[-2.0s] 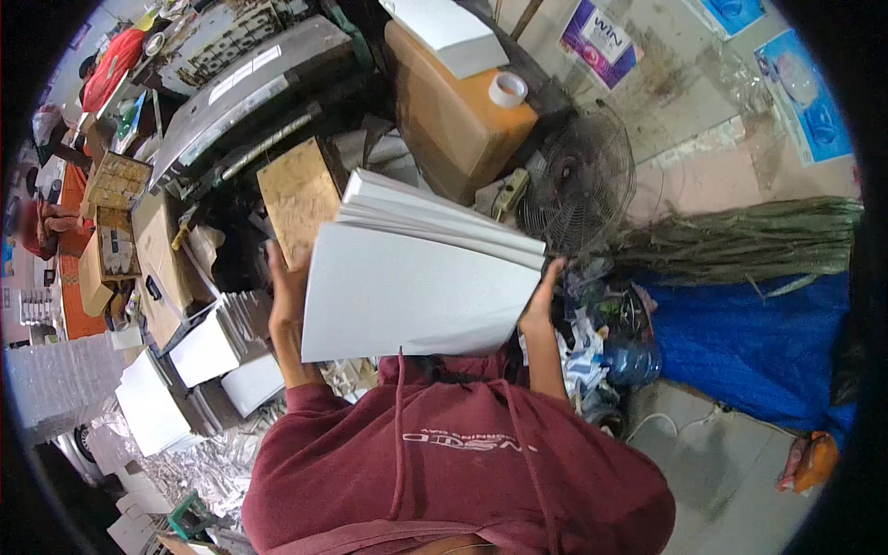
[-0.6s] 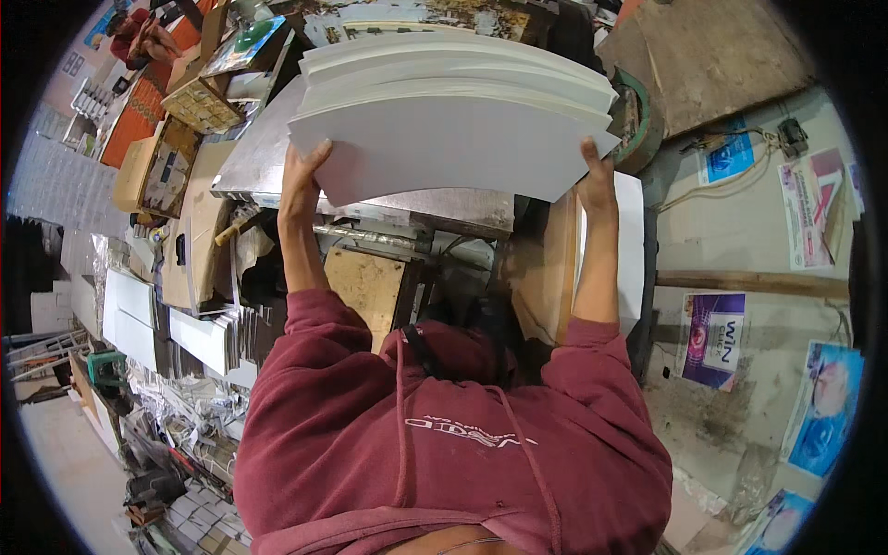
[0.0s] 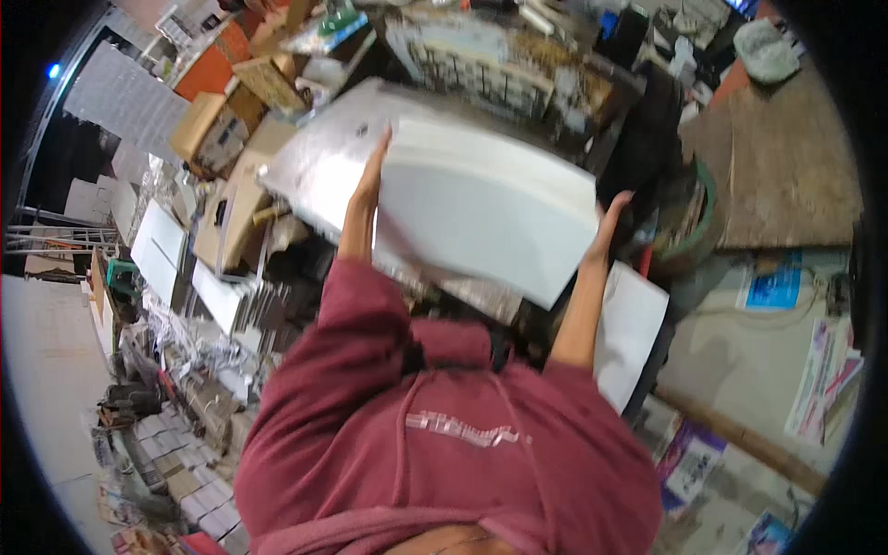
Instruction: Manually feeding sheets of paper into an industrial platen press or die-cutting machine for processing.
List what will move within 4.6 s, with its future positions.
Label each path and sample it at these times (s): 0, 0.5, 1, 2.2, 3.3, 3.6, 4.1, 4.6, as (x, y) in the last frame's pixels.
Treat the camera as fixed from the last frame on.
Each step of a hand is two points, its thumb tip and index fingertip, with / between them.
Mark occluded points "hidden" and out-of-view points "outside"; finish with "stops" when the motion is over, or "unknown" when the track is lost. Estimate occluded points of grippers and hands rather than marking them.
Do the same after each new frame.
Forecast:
thick stack of white paper sheets: (483, 208) (477, 219) (471, 220) (495, 176) (451, 233) (469, 230) (480, 228) (478, 232)
left hand: (384, 130)/(394, 137) (371, 191)/(374, 182) (394, 214)/(387, 175) (460, 216)/(429, 157) (373, 294)/(379, 302) (403, 242)/(386, 180) (358, 149)/(402, 174) (354, 193)/(366, 195)
right hand: (638, 208)/(585, 193) (625, 251)/(582, 214) (426, 213)/(453, 144) (528, 236)/(534, 211) (463, 240)/(480, 168) (470, 243)/(488, 183) (621, 189)/(556, 196) (631, 226)/(579, 200)

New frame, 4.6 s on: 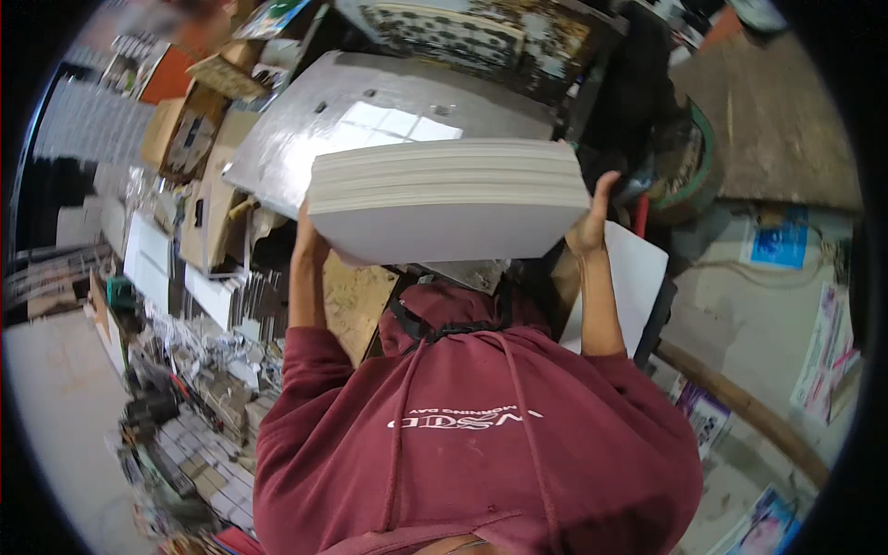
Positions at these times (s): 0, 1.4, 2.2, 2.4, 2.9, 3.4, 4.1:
thick stack of white paper sheets: (447, 203) (433, 204) (431, 205) (432, 195) (608, 250) (621, 343) (620, 328)
left hand: (311, 179)/(328, 177) (337, 252)/(328, 222) (362, 268)/(352, 240) (358, 265)/(355, 234) (549, 120)/(547, 121) (645, 265)/(626, 259) (667, 249)/(671, 209)
right hand: (620, 183)/(559, 156) (536, 226)/(559, 165) (547, 229)/(551, 159) (542, 199)/(548, 147) (680, 354)/(669, 334) (629, 428)/(626, 417) (626, 400)/(614, 395)

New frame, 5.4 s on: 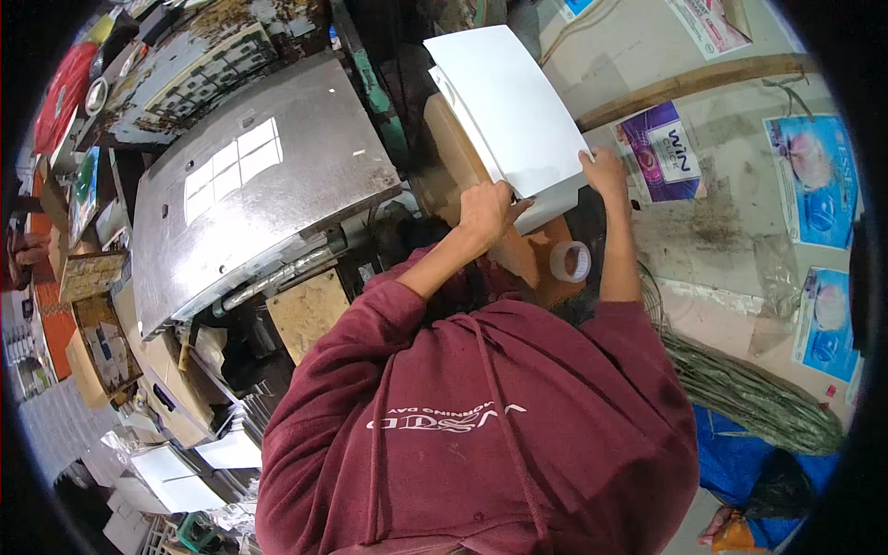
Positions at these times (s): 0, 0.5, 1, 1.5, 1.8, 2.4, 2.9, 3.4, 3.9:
thick stack of white paper sheets: (509, 114) (512, 106) (488, 89) stops
left hand: (533, 205)/(503, 203) (535, 208)/(502, 199) (328, 339)/(335, 344) (388, 376)/(356, 393) (390, 377)/(359, 395) (388, 374)/(364, 395) (387, 378)/(360, 397) (386, 375)/(357, 393) (378, 363)/(355, 371)
right hand: (578, 153)/(591, 152) (582, 157)/(597, 152) (288, 257)/(253, 215) (290, 246)/(255, 217) (291, 246)/(256, 217) (293, 246)/(256, 216) (293, 241)/(255, 223) (290, 244)/(252, 228) (277, 246)/(254, 212)

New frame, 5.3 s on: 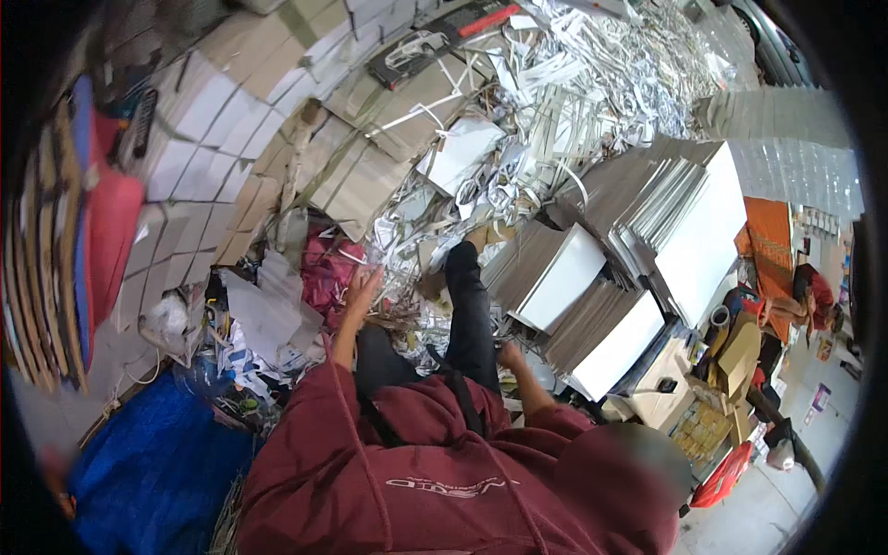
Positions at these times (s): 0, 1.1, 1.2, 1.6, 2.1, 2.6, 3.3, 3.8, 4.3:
thinner stack of white paper sheets: (461, 153) (462, 151) (463, 151) (472, 142) (482, 238) (469, 350) (439, 448) (419, 511) (474, 513)
left hand: (379, 268)/(374, 264) (436, 167)/(441, 169) (436, 165)/(441, 167) (455, 160)/(448, 163) (456, 244)/(454, 251) (363, 329)/(371, 312) (422, 410)/(427, 378) (440, 497)/(454, 480) (497, 507)/(510, 497)
right hand: (493, 351)/(497, 345) (414, 234)/(416, 232) (416, 234)/(417, 232) (426, 247)/(421, 253) (506, 272)/(474, 258) (553, 421)/(526, 374) (446, 476)/(445, 455) (397, 520)/(395, 501) (439, 518)/(439, 512)

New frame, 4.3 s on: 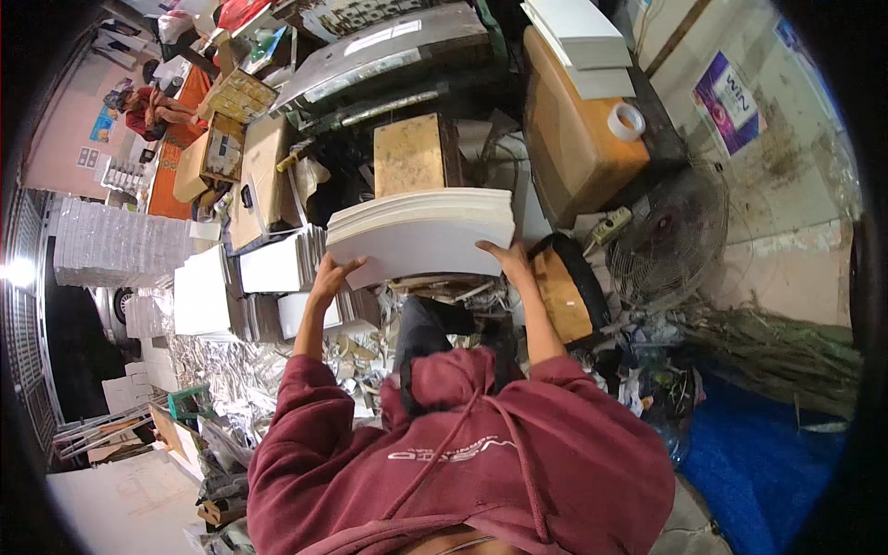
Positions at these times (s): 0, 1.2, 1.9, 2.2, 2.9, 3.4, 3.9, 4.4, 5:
thinner stack of white paper sheets: (420, 236) (406, 205) (386, 142) (380, 15) (407, 22) (407, 26) outside outside outside
left hand: (364, 262)/(358, 250) (367, 242)/(348, 226) (339, 190)/(325, 187) (322, 48)/(321, 53) (328, 28)/(348, 33) (326, 37)/(334, 43) outside outside outside
right hand: (475, 245)/(497, 223) (471, 195)/(477, 139) (442, 115)/(443, 90) outside outside outside outside outside outside

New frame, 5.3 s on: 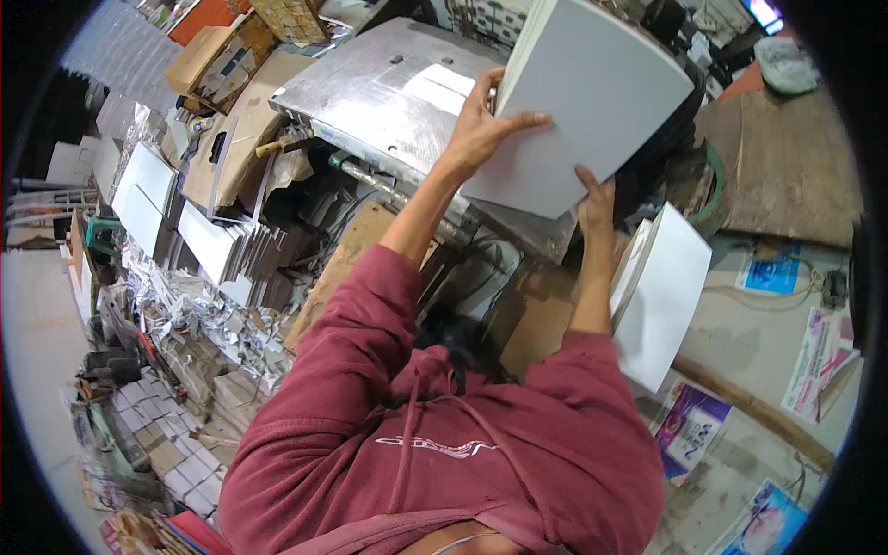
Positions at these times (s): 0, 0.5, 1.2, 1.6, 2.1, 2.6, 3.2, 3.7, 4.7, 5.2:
thinner stack of white paper sheets: (576, 108) (475, 125) (494, 136) (494, 142) (489, 133) (587, 137) (691, 296) (669, 313) (682, 303) (679, 297)
left hand: (547, 121)/(515, 74) (447, 191)/(447, 203) (420, 119)/(402, 94) (410, 135)/(394, 119) (410, 172)/(406, 147) (470, 50)/(483, 58) (731, 208)/(714, 191) (707, 236)/(695, 227) (689, 326)/(692, 305) (287, 356)/(292, 368)
right hand: (574, 167)/(588, 146) (535, 147)/(551, 100) (658, 176)/(609, 142) (583, 168)/(608, 147) (609, 149)/(607, 129) (696, 196)/(697, 204) (701, 407)/(692, 399) (684, 400)/(668, 397) (694, 375)/(722, 386) (358, 308)/(357, 281)

